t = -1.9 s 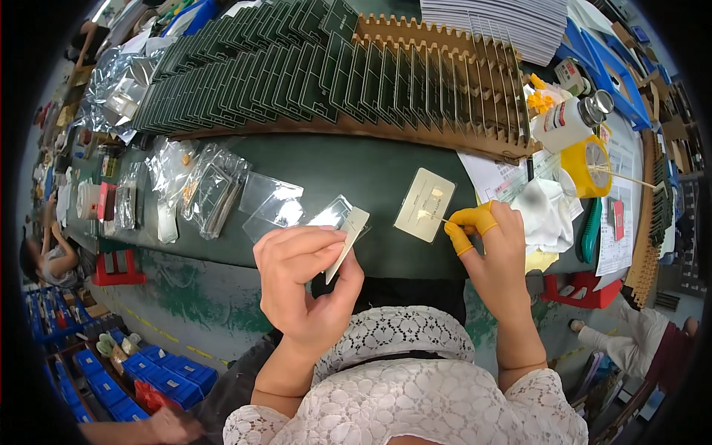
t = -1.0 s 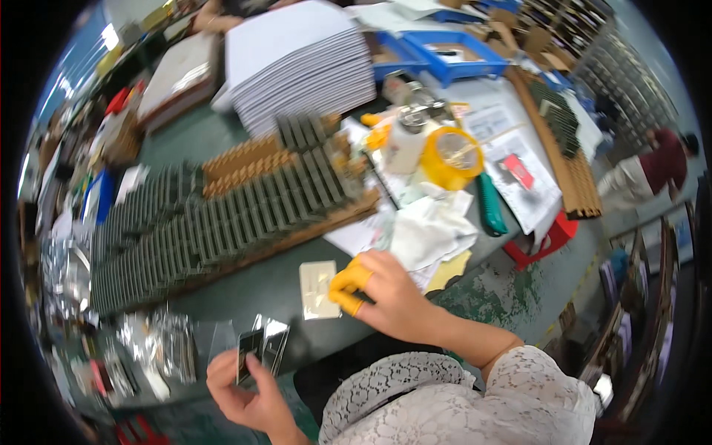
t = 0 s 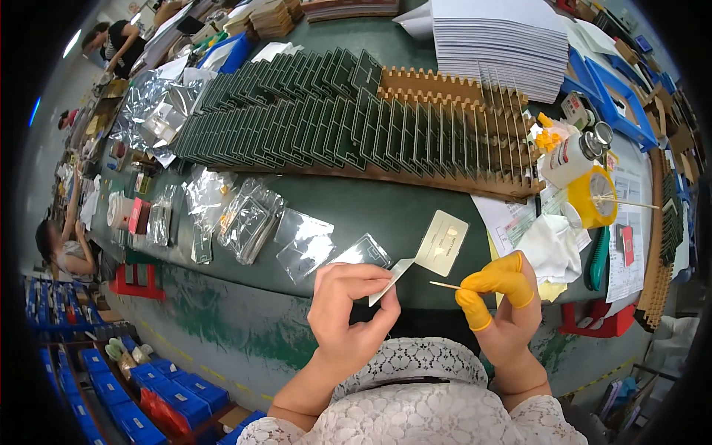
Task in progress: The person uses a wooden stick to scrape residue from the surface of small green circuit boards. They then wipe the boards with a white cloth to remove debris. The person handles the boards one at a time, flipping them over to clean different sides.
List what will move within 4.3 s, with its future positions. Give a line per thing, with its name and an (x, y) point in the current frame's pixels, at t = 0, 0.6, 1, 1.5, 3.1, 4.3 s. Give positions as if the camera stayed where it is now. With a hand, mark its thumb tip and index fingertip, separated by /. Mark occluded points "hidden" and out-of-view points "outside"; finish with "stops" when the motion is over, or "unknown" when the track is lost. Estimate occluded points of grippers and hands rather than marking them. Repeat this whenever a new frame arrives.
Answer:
thin wooden stick: (448, 286) (434, 289) (436, 284) (430, 282) (429, 285) (432, 280)
right hand: (452, 297)/(469, 282) (440, 303)/(456, 287) (443, 297)/(458, 283) stops

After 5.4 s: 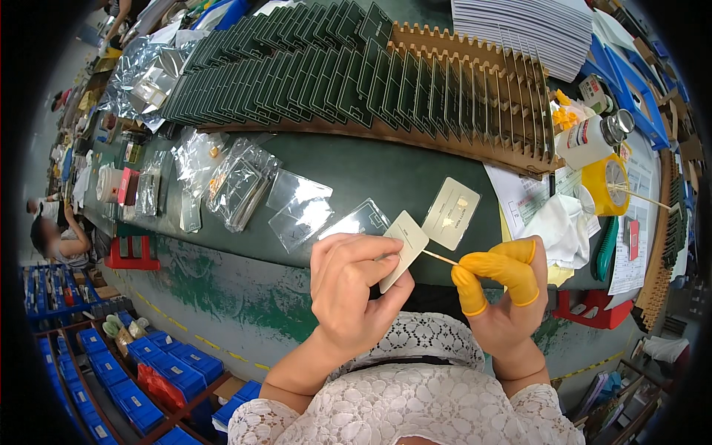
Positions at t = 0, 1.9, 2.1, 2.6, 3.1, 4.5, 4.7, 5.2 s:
green and cream card-shaped board: hidden hidden (404, 249) (382, 245) (359, 235) (392, 248) (388, 256) (403, 239)
thin wooden stick: (442, 258) (446, 253) (445, 254) (475, 233) (465, 231) (469, 237) (463, 254) (446, 275)
right hand: (450, 274)/(468, 259) (452, 271)/(471, 253) (453, 272)/(472, 254) (476, 252)/(493, 240) (474, 246)/(484, 236) (477, 251)/(491, 241) (463, 266)/(484, 253) (448, 288)/(469, 269)

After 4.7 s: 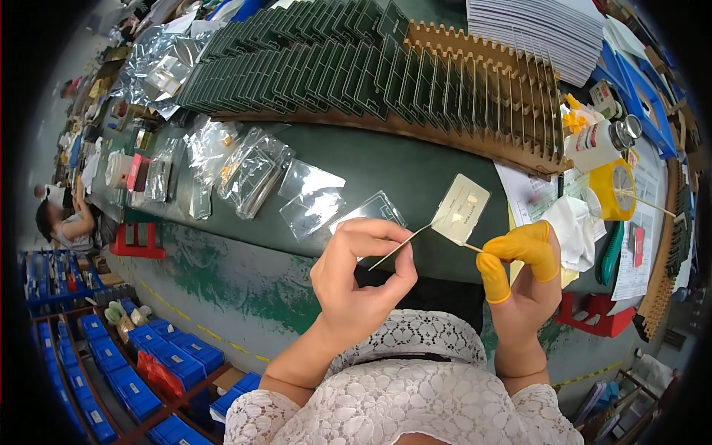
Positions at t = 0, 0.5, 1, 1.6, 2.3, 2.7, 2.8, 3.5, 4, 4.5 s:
green and cream card-shaped board: (399, 247) (415, 231) stops
thin wooden stick: (473, 248) (455, 268) (443, 266) (441, 265) (444, 258) stops
right hand: (472, 260)/(493, 248) (457, 281)/(478, 263) (448, 282)/(467, 263) (447, 281)/(467, 263) (450, 275)/(469, 257) (450, 275)/(468, 257) (450, 275)/(469, 257) (447, 277)/(466, 261) (448, 278)/(465, 260) (451, 275)/(470, 257)

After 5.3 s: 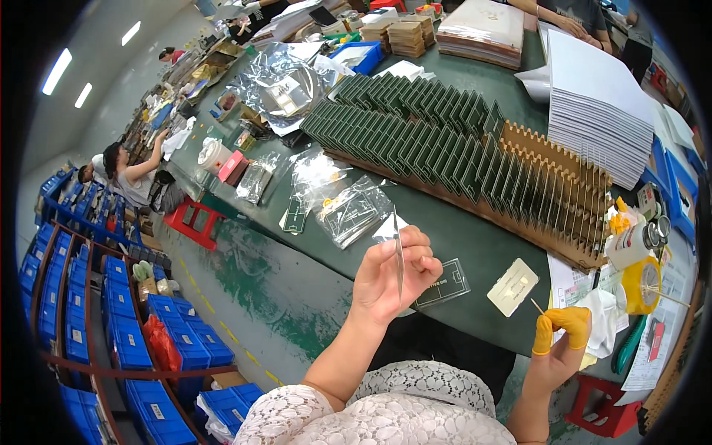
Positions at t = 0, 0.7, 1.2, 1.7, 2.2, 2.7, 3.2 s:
green and cream card-shaped board: (398, 251) (464, 288) (458, 295) (462, 293) (471, 292) (476, 297) hidden
thin wooden stick: (538, 307) (549, 310) (553, 312) (532, 310) (505, 324) (498, 312) (521, 303)
left hand: (383, 244)/(393, 237) (456, 289)/(451, 264) (435, 304)/(436, 299) (440, 304)/(439, 298) (452, 306)/(452, 303) (461, 311)/(458, 306) unknown
right hand: (535, 319)/(548, 318) (542, 321)/(558, 314) (549, 320)/(563, 318) (533, 322)/(545, 316) (502, 335)/(521, 324) (497, 326)/(516, 315) (524, 316)/(534, 308)

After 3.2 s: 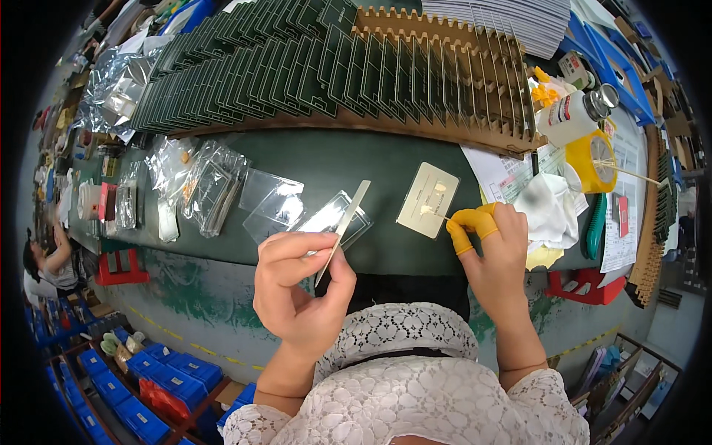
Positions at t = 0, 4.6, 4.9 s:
thin wooden stick: (446, 218) (405, 240) (399, 249)
right hand: (456, 232)/(465, 220) (415, 262)/(431, 243) (411, 266)/(425, 249)

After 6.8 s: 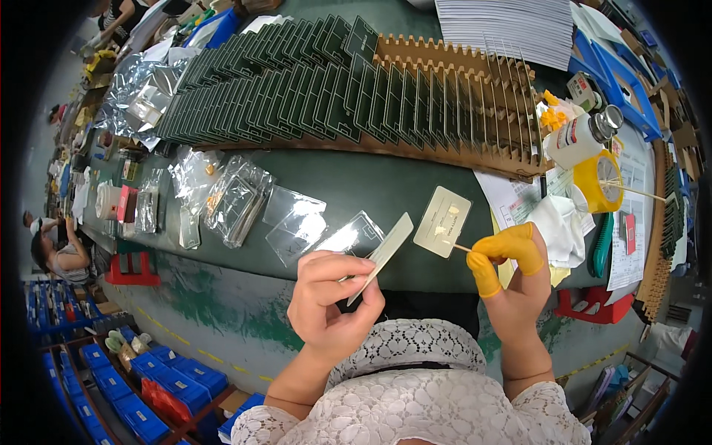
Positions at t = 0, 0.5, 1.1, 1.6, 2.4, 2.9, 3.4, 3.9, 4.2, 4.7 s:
thin wooden stick: (459, 247) (439, 245) (439, 243) (430, 251) (424, 257) (427, 251) (422, 257) (427, 252) (466, 260) (417, 305)
left hand: (371, 277)/(360, 280) (377, 281)/(365, 287) (379, 281)/(365, 286) (380, 280)/(366, 288) (379, 279)/(367, 285) (380, 280)/(366, 284) (380, 279)/(366, 284) (380, 278)/(365, 282) (370, 270)/(348, 267) (370, 270)/(352, 271)
right hand: (467, 257)/(481, 248) (450, 264)/(467, 247) (448, 264)/(468, 248) (441, 269)/(458, 252) (435, 272)/(451, 258) (435, 267)/(454, 256) (431, 273)/(448, 261) (438, 269)/(454, 253) (455, 273)/(472, 251) (434, 306)/(447, 283)

